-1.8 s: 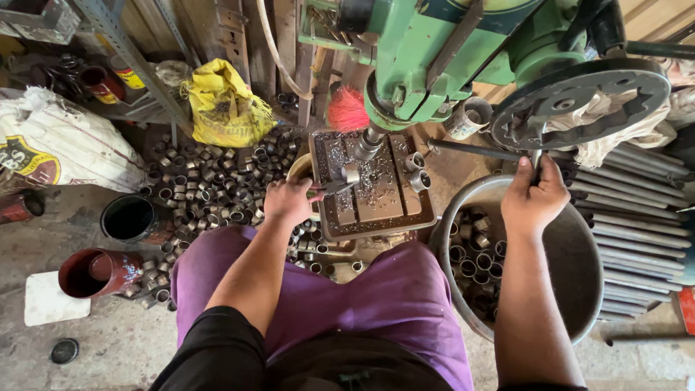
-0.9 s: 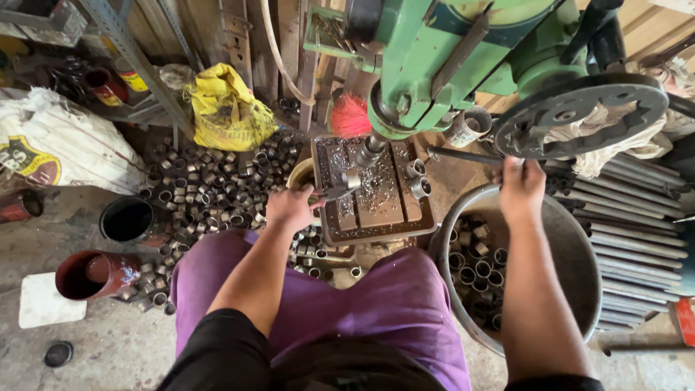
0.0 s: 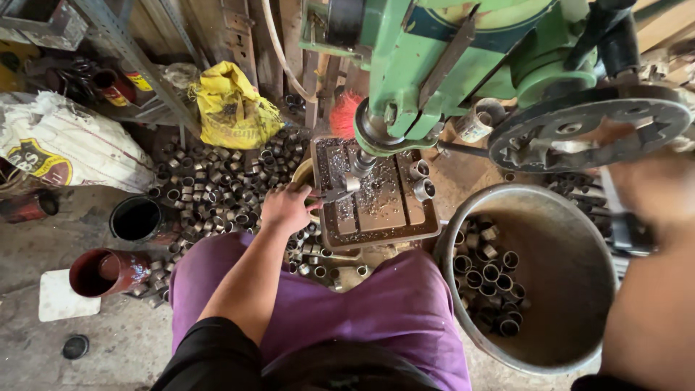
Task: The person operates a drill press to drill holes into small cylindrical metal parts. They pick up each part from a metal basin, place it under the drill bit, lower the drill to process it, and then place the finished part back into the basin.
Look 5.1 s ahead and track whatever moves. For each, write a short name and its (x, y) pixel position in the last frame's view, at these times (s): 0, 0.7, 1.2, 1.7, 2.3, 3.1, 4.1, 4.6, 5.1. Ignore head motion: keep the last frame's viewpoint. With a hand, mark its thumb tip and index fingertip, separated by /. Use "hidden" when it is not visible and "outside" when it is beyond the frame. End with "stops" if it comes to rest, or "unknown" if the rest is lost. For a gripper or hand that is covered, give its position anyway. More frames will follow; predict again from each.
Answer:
red-handled pliers: (329, 197) (328, 198) (327, 197) (328, 198) (325, 197) (302, 192) (256, 208) (318, 217) (357, 247)
small cylindrical metal sleeve: (352, 182) (350, 185) (350, 184) (351, 185) (349, 183) (325, 179) hidden hidden hidden
small cylindrical metal sleeve: hidden hidden hidden hidden hidden hidden hidden (522, 249) (409, 236)
left hand: (316, 204)/(308, 194) (319, 205)/(307, 196) (318, 205)/(305, 199) (318, 206)/(307, 195) (316, 204)/(304, 197) (280, 213)/(282, 194) (246, 228)/(240, 209) (292, 235)/(298, 228) (329, 257)/(340, 252)
right hand: (567, 131)/(564, 127) (574, 183)/(568, 185) (570, 190)/(566, 190) (547, 193)/(549, 174) (603, 212)/(649, 196) (521, 264)/(528, 257) (493, 271)/(498, 271) (550, 250)/(537, 232) (400, 237)/(405, 211)

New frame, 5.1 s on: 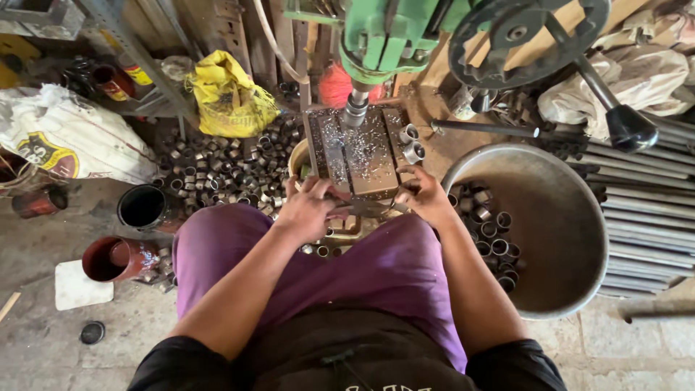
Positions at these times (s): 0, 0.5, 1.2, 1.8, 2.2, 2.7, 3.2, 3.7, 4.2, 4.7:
red-handled pliers: (354, 206) (356, 203) (327, 167) stops
black drill press feed wheel with levers: (517, 34) (517, 34) (518, 51) (531, 59) stops
small cylindrical metal sleeve: (404, 195) (391, 194) (348, 154) stops
left hand: (328, 217)/(338, 212) (334, 215)/(342, 208) (318, 172)/(307, 160) (317, 170)/(308, 161) (319, 172)/(306, 162) stops
right hand: (395, 196)/(400, 173) (378, 202)/(380, 173) (560, 113)/(576, 93) (536, 126)/(534, 123) (512, 125)/(510, 126) (517, 119)/(517, 136) (517, 116)/(516, 134) (516, 115)/(517, 130) (513, 115)/(511, 128) (513, 114)/(510, 129)

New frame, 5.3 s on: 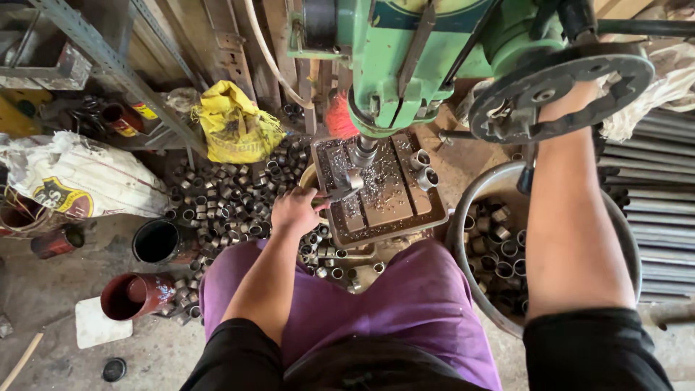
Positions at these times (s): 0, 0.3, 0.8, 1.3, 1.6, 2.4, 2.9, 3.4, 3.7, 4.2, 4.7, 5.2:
red-handled pliers: (333, 195) (334, 196) (334, 199) (333, 198) (334, 198) (322, 190) (281, 201) (250, 207) (262, 204) (322, 207) (377, 232) (350, 217)
small cylindrical metal sleeve: (355, 179) (355, 180) (355, 185) (355, 183) (355, 184) (343, 175) (300, 184) hidden hidden hidden hidden hidden
small cylindrical metal sleeve: hidden hidden hidden hidden hidden hidden hidden hidden hidden (483, 241) (412, 223) (374, 205)
left hand: (325, 206)/(313, 198) (325, 204)/(313, 197) (327, 207)/(311, 203) (326, 206)/(312, 202) (326, 205)/(312, 196) (304, 206)/(301, 188) (265, 219)/(267, 203) (252, 222)/(232, 211) (260, 219)/(244, 211) (304, 228)/(308, 216) (351, 251)/(358, 241) (333, 224)/(329, 212)
right hand: (567, 49)/(536, 46) (547, 34)/(536, 25) (550, 158)/(562, 122) (554, 164)/(552, 152) (547, 167)/(547, 151) (618, 182)/outside (505, 246)/(507, 242) (478, 274)/(493, 265) (488, 259)/(500, 251) (491, 239)/(486, 237) (410, 230)/(416, 213) (464, 208)/(463, 194)

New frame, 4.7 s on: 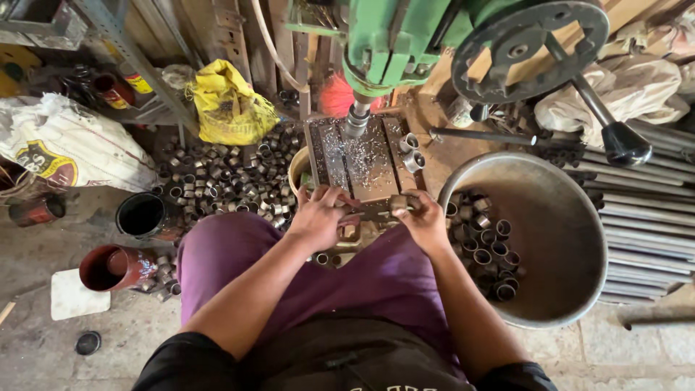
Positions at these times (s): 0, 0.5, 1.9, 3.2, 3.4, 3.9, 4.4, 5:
red-handled pliers: (364, 209) (340, 194) (329, 175) stops
black drill press feed wheel with levers: (518, 50) (518, 50) (521, 59) (538, 64) (541, 67) (544, 68) (544, 67) (556, 79)
small cylindrical metal sleeve: (399, 203) (363, 184) (348, 161) stops
left hand: (337, 224)/(346, 215) (323, 199)/(320, 187) (322, 181)/(313, 172) stops
right hand: (396, 209)/(403, 193) (447, 187)/(448, 175) (537, 139)/(534, 134) (520, 137)/(525, 134) (521, 136)/(525, 135) (520, 134)/(522, 134) (517, 133)/(519, 127) (583, 63)/(557, 51)

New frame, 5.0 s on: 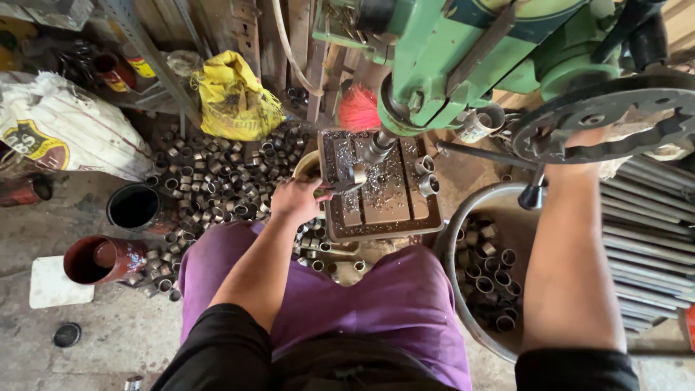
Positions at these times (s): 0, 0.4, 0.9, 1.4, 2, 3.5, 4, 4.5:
red-handled pliers: (338, 188) (335, 187) (334, 186) (334, 187) (336, 186) (254, 191) (328, 219) (377, 241)
black drill press feed wheel with levers: (593, 119) (573, 116) (565, 112) (569, 111) (578, 106) (604, 120) stops
small cylindrical metal sleeve: hidden hidden hidden hidden hidden hidden (489, 263) (409, 237)
left hand: (328, 196)/(320, 184) (327, 194)/(319, 183) (325, 193)/(317, 181) (327, 191)/(315, 185) (328, 192)/(316, 184) (258, 201)/(234, 190) (314, 228)/(313, 224) (349, 254)/(352, 247)
right hand: (614, 100)/(586, 84) (655, 34)/(634, 15) (558, 179)/(569, 162) (559, 174)/(559, 161) (574, 185)/(612, 168) (504, 306)/(515, 307) (495, 267)/(496, 255) (421, 239)/(417, 226)

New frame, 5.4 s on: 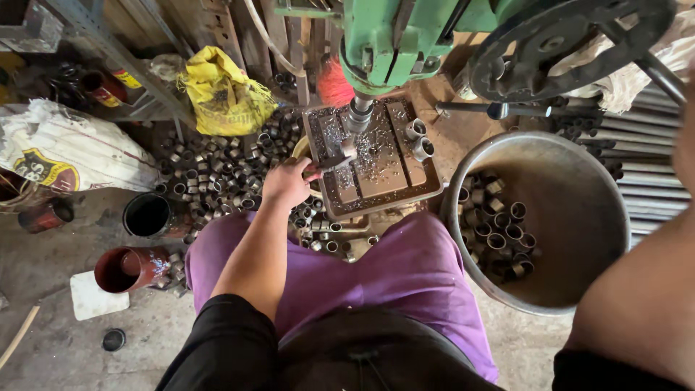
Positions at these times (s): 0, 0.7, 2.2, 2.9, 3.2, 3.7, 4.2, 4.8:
black drill press feed wheel with levers: hidden (552, 45) (555, 43) (560, 42) (568, 41) (576, 39) (580, 45) (552, 54)
left hand: (306, 181)/(307, 166) (307, 179)/(307, 168) (320, 175)/(311, 163) stops

